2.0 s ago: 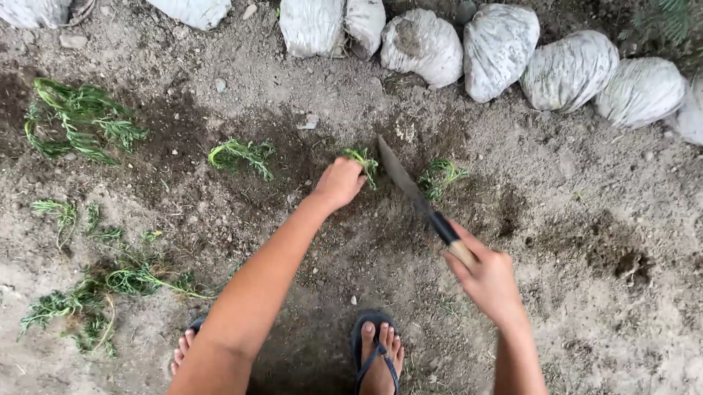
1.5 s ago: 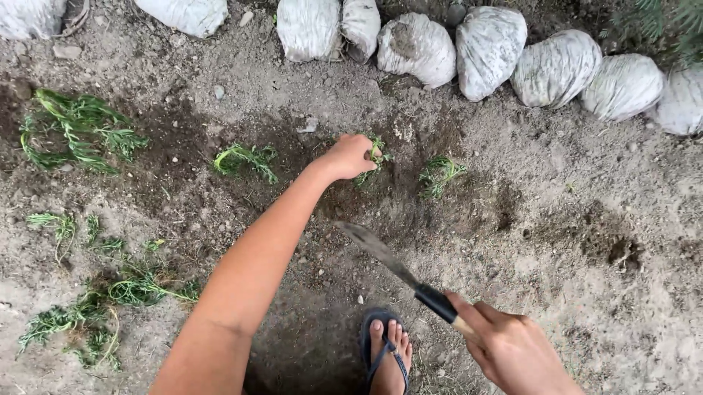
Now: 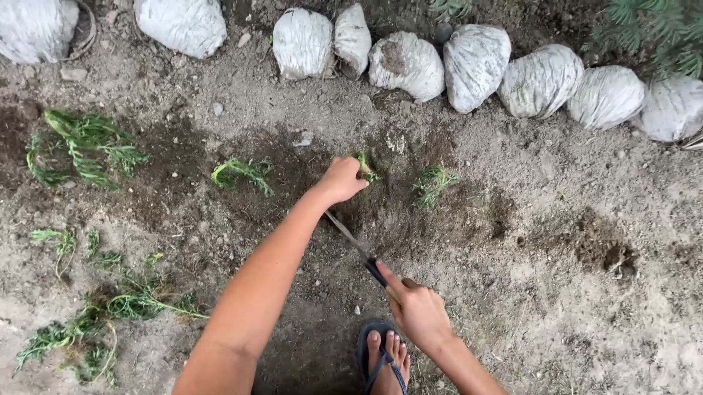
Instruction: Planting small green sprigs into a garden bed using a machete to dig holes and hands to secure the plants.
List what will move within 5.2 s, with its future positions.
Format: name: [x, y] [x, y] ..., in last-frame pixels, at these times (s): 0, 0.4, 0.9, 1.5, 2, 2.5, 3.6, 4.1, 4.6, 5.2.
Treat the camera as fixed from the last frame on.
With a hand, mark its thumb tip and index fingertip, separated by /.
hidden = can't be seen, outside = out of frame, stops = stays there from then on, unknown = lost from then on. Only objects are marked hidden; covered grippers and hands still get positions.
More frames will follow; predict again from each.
machete with wooden handle: [362, 251] [403, 281] [439, 268] [429, 236] [367, 168] [364, 170] [389, 179] [377, 175] [344, 175] [376, 175]
small curved green sprig: [366, 168] [358, 171] [352, 173] [348, 173] [367, 202] [365, 201] [365, 205] [372, 207] stops
left hand: [368, 186]/[358, 190] [360, 191]/[352, 185] [335, 209]/[346, 173] [344, 210]/[339, 179] [360, 223]/[370, 196] [359, 222]/[366, 200] [367, 226]/[367, 204] [376, 234]/[374, 205] [375, 235]/[374, 234] [371, 235]/[370, 211]
right hand: [394, 291]/[382, 262] [452, 321]/[423, 288] [467, 317]/[462, 279] [459, 290]/[461, 266] [403, 181]/[407, 189] [413, 171]/[418, 182] [440, 199]/[452, 192] [430, 187]/[418, 187] [380, 180]/[381, 185] [414, 182]/[419, 188]

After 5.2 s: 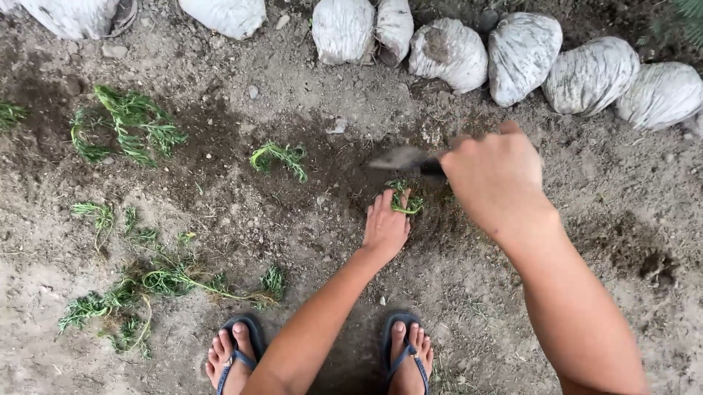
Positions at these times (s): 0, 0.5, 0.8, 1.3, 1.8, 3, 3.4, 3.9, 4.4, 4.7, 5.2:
machete with wooden handle: [421, 165] [442, 170] [457, 177] [460, 219] [477, 265] [464, 237] [451, 216] [519, 254] [517, 298] [545, 285] [534, 269]
small curved green sprig: [404, 200] [394, 179] [389, 169] [384, 174] [401, 156] [414, 167] [416, 168] [410, 167] [400, 174] [394, 178] [394, 178]
small bushy green sprig: [472, 181] [472, 181] [472, 181] [472, 181] [472, 181] [472, 181] [472, 181] [472, 181] [472, 181] [472, 181] [497, 202]
left hand: [403, 226]/[402, 202] [392, 188]/[392, 183] [382, 176]/[392, 154] [368, 203]/[369, 182] [408, 174]/[405, 169] [411, 187]/[411, 180] [406, 188]/[413, 179] [395, 179]/[398, 180] [426, 158]/[428, 157] [452, 185]/[467, 170] [479, 208]/[491, 196]
right hand: [462, 174]/[465, 179] [479, 208]/[486, 196] [486, 220]/[491, 195] [484, 264]/[490, 233] [517, 321]/[515, 276] [482, 283]/[488, 253] [456, 259]/[460, 230] [516, 332]/[539, 297] [558, 364]/[546, 317] [568, 360]/[582, 314] [542, 321]/[552, 294]

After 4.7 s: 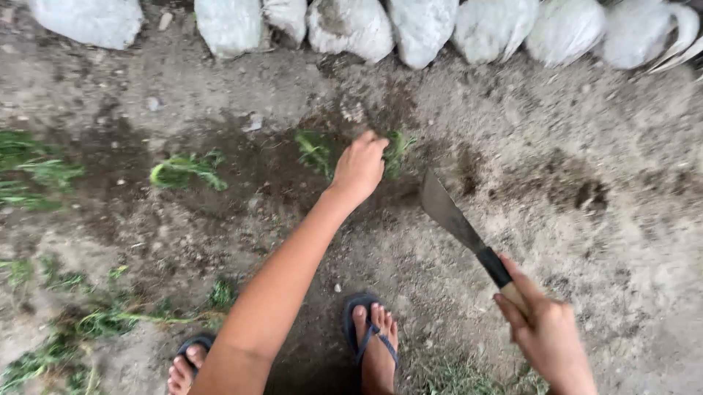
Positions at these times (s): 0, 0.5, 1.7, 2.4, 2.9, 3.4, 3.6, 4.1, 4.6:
machete with wooden handle: [472, 239] [465, 225] [456, 212] [408, 259] [492, 262] [411, 150] [410, 153] [396, 148] [423, 162]
small bushy green sprig: [395, 151] [415, 168] [405, 163] [395, 167] [390, 170] [400, 175] stops
left hand: [374, 160]/[387, 142] [406, 177]/[415, 163] [401, 155]/[412, 141] [412, 147]/[416, 139] [399, 157]/[406, 157] [434, 206]/[437, 200] [426, 210]/[433, 203] [428, 207]/[435, 201] [430, 206]/[437, 199]
right hand: [501, 305]/[508, 259] [479, 273]/[486, 245] [481, 269]/[483, 237] [449, 299]/[430, 271] [543, 328]/[538, 286] [458, 166]/[448, 156] [467, 156]/[469, 159] [458, 157]/[457, 162] [484, 185]/[490, 181]

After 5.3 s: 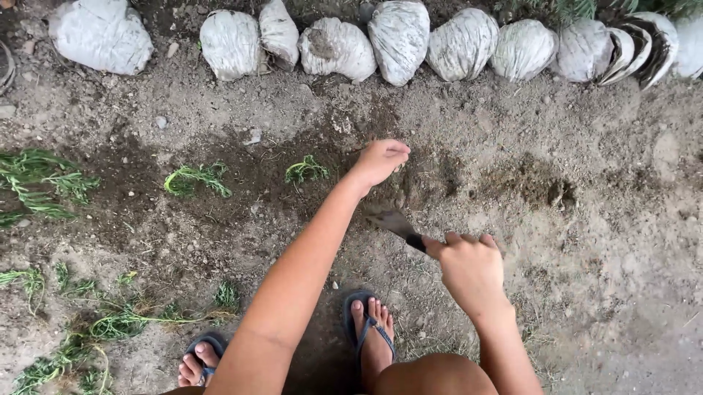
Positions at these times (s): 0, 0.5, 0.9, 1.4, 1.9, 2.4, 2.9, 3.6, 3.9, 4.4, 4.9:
machete with wooden handle: [406, 233] [435, 231] [443, 216] [500, 233] [494, 211] [514, 209] [480, 215] [481, 213] [517, 198] [483, 212] [474, 213]
small bushy green sprig: [391, 175] [392, 173] [385, 168] [375, 162] stops
bunch of green sprigs with roots: [90, 337] [90, 337] [90, 337] [90, 337] [90, 337] [90, 337] [90, 337] [90, 337] [90, 337] [90, 337] [83, 350]
left hand: [407, 158]/[410, 153] [397, 162]/[399, 157] [398, 166]/[402, 159] [431, 154]/[437, 148] [437, 218]/[434, 210] [441, 221]/[443, 201] [439, 229]/[441, 215] [444, 232]/[441, 218] [440, 229]/[439, 214] [224, 267]/[197, 272] [121, 335]/[104, 339]
right hand: [455, 253]/[421, 241] [480, 280]/[473, 254] [468, 261]/[474, 242] [515, 283]/[529, 265] [511, 257]/[514, 226] [526, 258]/[535, 230] [485, 253]/[489, 225] [482, 247]/[487, 224] [510, 242]/[523, 216] [494, 238]/[491, 227] [489, 242]/[492, 221]

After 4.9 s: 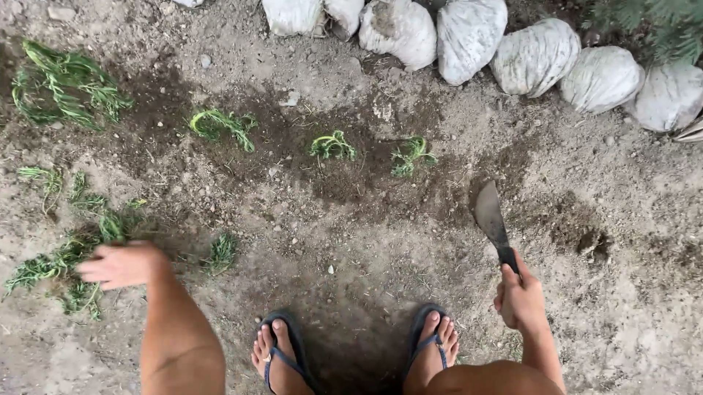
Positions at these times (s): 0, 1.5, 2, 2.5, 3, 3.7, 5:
machete with wooden handle: [498, 236] [520, 237] [511, 241] [552, 250] [545, 247] [553, 242] [540, 238]
forked leafy green sprig: hidden [427, 233] [464, 201] [509, 167] [502, 167] [482, 170] [497, 212]
bunch of green sprigs with roots: [88, 258] [394, 253] stops
left hand: [124, 254]/[108, 253] [400, 261]/[395, 255] [463, 225]/[455, 234] [505, 180]/[495, 183] [499, 185]/[491, 181] [495, 193]/[492, 189] [487, 207]/[487, 200]
right hand: [505, 270]/[514, 250] [520, 287]/[534, 261] [519, 289]/[534, 263] [557, 300]/[576, 277] [551, 292]/[567, 270] [558, 289]/[569, 267] [543, 281]/[555, 264]

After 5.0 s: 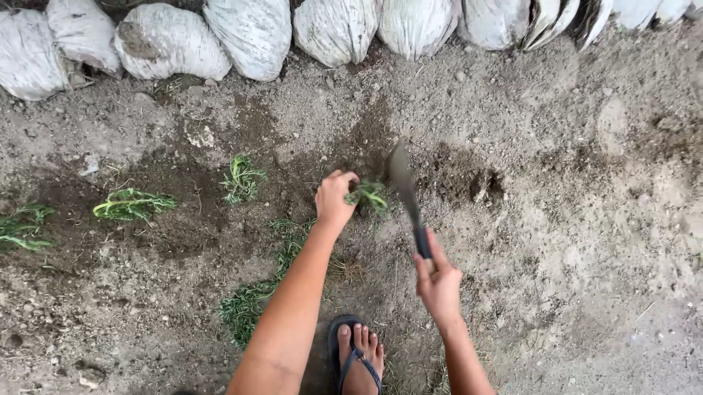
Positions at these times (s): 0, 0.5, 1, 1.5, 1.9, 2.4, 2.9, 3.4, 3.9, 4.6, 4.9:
machete with wooden handle: [412, 208] [380, 280] [380, 252] [416, 240] [447, 173] [447, 173] [447, 173] [447, 173] [476, 179] [446, 241] [465, 229]
forked leafy green sprig: [368, 195] [359, 167] [352, 155] [361, 163] [364, 182] [355, 170] [352, 181] [355, 182] [335, 168] stops
bunch of green sprigs with roots: [275, 280] [275, 280] [275, 280] [275, 280] [275, 280] [275, 280] [275, 280] [275, 280] [261, 293] [339, 297] [361, 294]
left hand: [358, 193]/[356, 186] [359, 174]/[344, 163] [353, 174]/[338, 160] [350, 191]/[349, 178] [341, 189]/[353, 175] [337, 186]/[344, 176] [325, 190]/[327, 176] [336, 188]/[340, 179] [310, 283]/[318, 273] [375, 243]/[371, 234] [394, 240]/[379, 229]
right hand: [416, 258]/[425, 234] [429, 315]/[408, 291] [413, 297]/[411, 271] [422, 285]/[426, 255] [394, 183]/[379, 148] [354, 209]/[357, 193] [347, 202]/[350, 168] [351, 194]/[356, 179] [458, 233]/[480, 207] [462, 295]/[459, 264] [483, 283]/[491, 251]

